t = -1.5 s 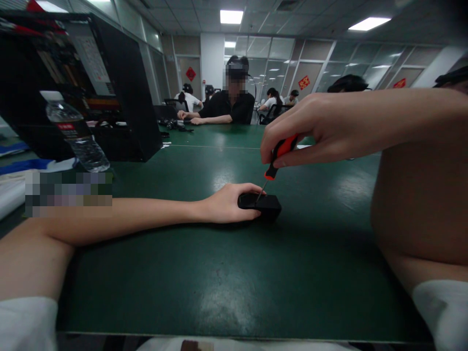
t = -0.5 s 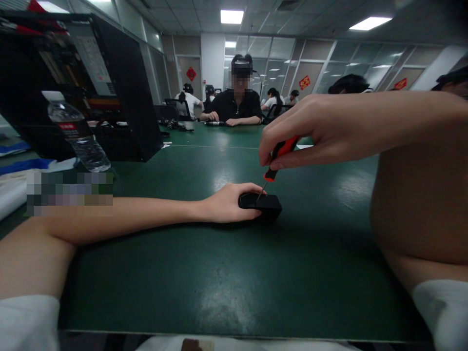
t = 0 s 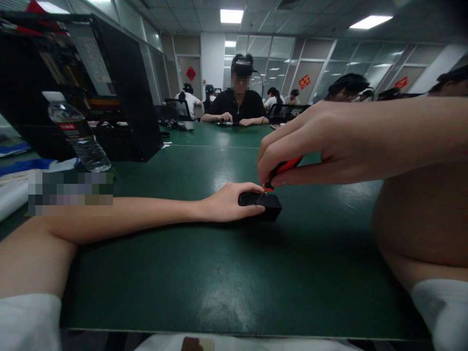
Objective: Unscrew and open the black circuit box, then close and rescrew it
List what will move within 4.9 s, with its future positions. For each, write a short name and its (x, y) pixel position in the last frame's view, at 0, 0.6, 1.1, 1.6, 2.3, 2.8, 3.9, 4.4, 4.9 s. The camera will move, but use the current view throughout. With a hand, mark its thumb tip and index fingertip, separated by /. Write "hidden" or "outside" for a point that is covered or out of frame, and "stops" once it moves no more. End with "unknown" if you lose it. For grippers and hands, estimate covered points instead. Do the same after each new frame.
orange and black screwdriver: (270, 182) (269, 178) (264, 174) (264, 173) (268, 176) (266, 171) (267, 173) (264, 174) (261, 176)
left hand: (267, 210)/(267, 196) (265, 213)/(267, 197) (265, 213)/(269, 197) (265, 213)/(268, 197) (265, 207)/(269, 193) (263, 198)/(265, 204) (266, 209)/(267, 196) (268, 212)/(265, 200) (266, 214)/(266, 199)
right hand: (275, 185)/(267, 189) (276, 174)/(261, 183) (269, 176)/(254, 173) (267, 168)/(255, 170) (269, 170)/(256, 172) (266, 158)/(259, 157) (273, 172)/(268, 164) unknown

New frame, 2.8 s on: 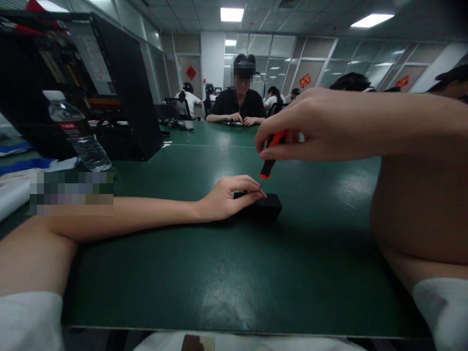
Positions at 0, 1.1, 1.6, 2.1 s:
left hand: (263, 196)/(265, 203) (266, 208)/(267, 194) (268, 211)/(266, 199) (266, 213)/(266, 198)
right hand: (266, 157)/(259, 155) (274, 170)/(269, 163) unknown

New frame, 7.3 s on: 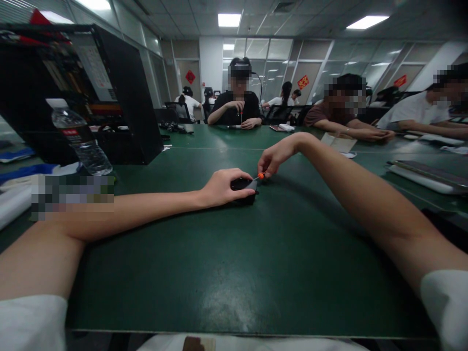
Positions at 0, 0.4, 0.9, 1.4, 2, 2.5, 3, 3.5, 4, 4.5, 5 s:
black circuit box body: (244, 195) (245, 194) (251, 198) (251, 198) (251, 198) (251, 198) (252, 198) (245, 211) stops
flat black box lid: (245, 185) (246, 184) (252, 188) (252, 187) (252, 188) (252, 188) (253, 189) (246, 202) (244, 201) stops
left hand: (254, 193)/(253, 182) (255, 192)/(256, 183) (254, 197)/(258, 183) (255, 197)/(258, 183) (255, 198)/(260, 185) (255, 197)/(260, 186) (255, 198)/(261, 186) (248, 215)/(253, 197) (247, 213)/(250, 197) (232, 206)/(231, 194) (233, 206)/(235, 194)
right hand: (268, 180)/(262, 180) (263, 176)/(261, 177) (264, 179)/(261, 178) (267, 178)/(267, 177) (266, 187)/(267, 184) (272, 186)/(270, 180) (265, 192)/(266, 188) (253, 189)/(250, 184) (255, 211)/(249, 201) (259, 210)/(256, 199) (258, 208)/(256, 200)

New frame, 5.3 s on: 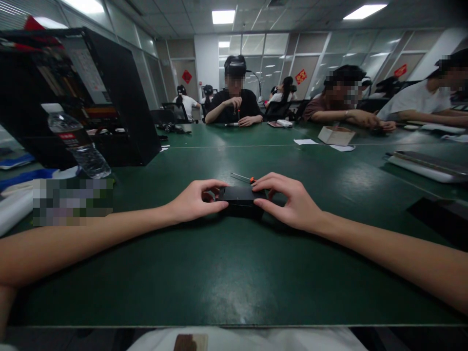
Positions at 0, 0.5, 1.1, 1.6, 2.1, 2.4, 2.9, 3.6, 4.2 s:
flat black box lid: (238, 194) (238, 195) (238, 195) (238, 195) (239, 194) (241, 190) (241, 185) stops
left hand: (229, 205)/(230, 189) (229, 203)/(231, 188) (228, 205)/(231, 190) (228, 205)/(229, 190) (228, 203)/(229, 190) (229, 193)/(231, 191) (226, 189)/(229, 189) stops
right hand: (255, 203)/(253, 194) (255, 204)/(253, 196) (254, 205)/(252, 198) (254, 205)/(249, 197) (254, 205)/(249, 197) (258, 190)/(253, 193) (259, 185)/(259, 195) (256, 188)/(261, 199) (255, 189)/(258, 199)

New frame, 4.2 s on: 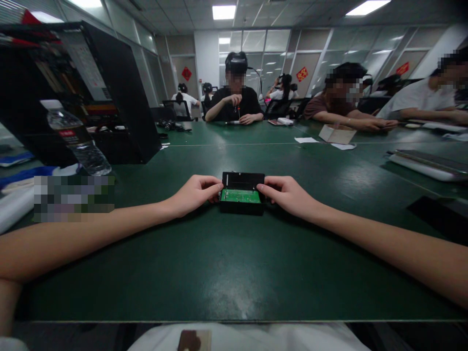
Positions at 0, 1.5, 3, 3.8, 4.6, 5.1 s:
left hand: (226, 186)/(227, 192) (226, 188)/(232, 186) (226, 188)/(231, 183) (226, 188)/(230, 190) (226, 185)/(227, 195) (227, 187)/(230, 190)
right hand: (256, 187)/(259, 196) (259, 191)/(248, 192) (260, 184)/(269, 203) (260, 186)/(273, 200) (259, 186)/(271, 203) (259, 186)/(270, 203)

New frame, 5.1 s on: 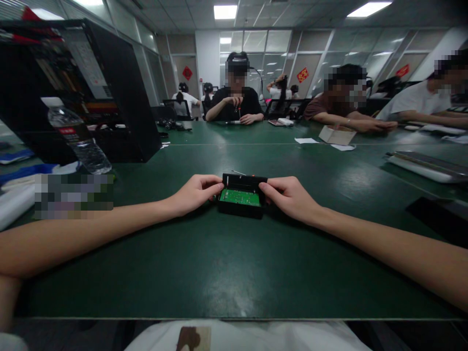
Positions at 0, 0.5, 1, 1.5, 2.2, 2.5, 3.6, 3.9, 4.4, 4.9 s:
black circuit box body: (241, 204) (241, 204) (241, 204) (241, 204) (239, 204) (240, 205) (338, 182) (366, 175) stops
flat black box lid: (244, 182) (244, 183) (244, 184) (243, 184) (236, 178) (237, 182) (238, 183) (245, 208) (299, 161) (370, 167)
left hand: (226, 187)/(230, 189) (227, 187)/(230, 189) (227, 187)/(230, 191) (227, 188)/(232, 190) (222, 177)/(223, 181) (225, 181)/(223, 187) (225, 186)/(223, 185) (227, 205)/(228, 202) (228, 200)/(233, 190) (227, 200)/(233, 200)
right hand: (259, 185)/(270, 203) (259, 184)/(271, 202) (258, 187)/(271, 203) (258, 188)/(272, 203) (245, 212)/(240, 196) (242, 215)/(236, 200) unknown

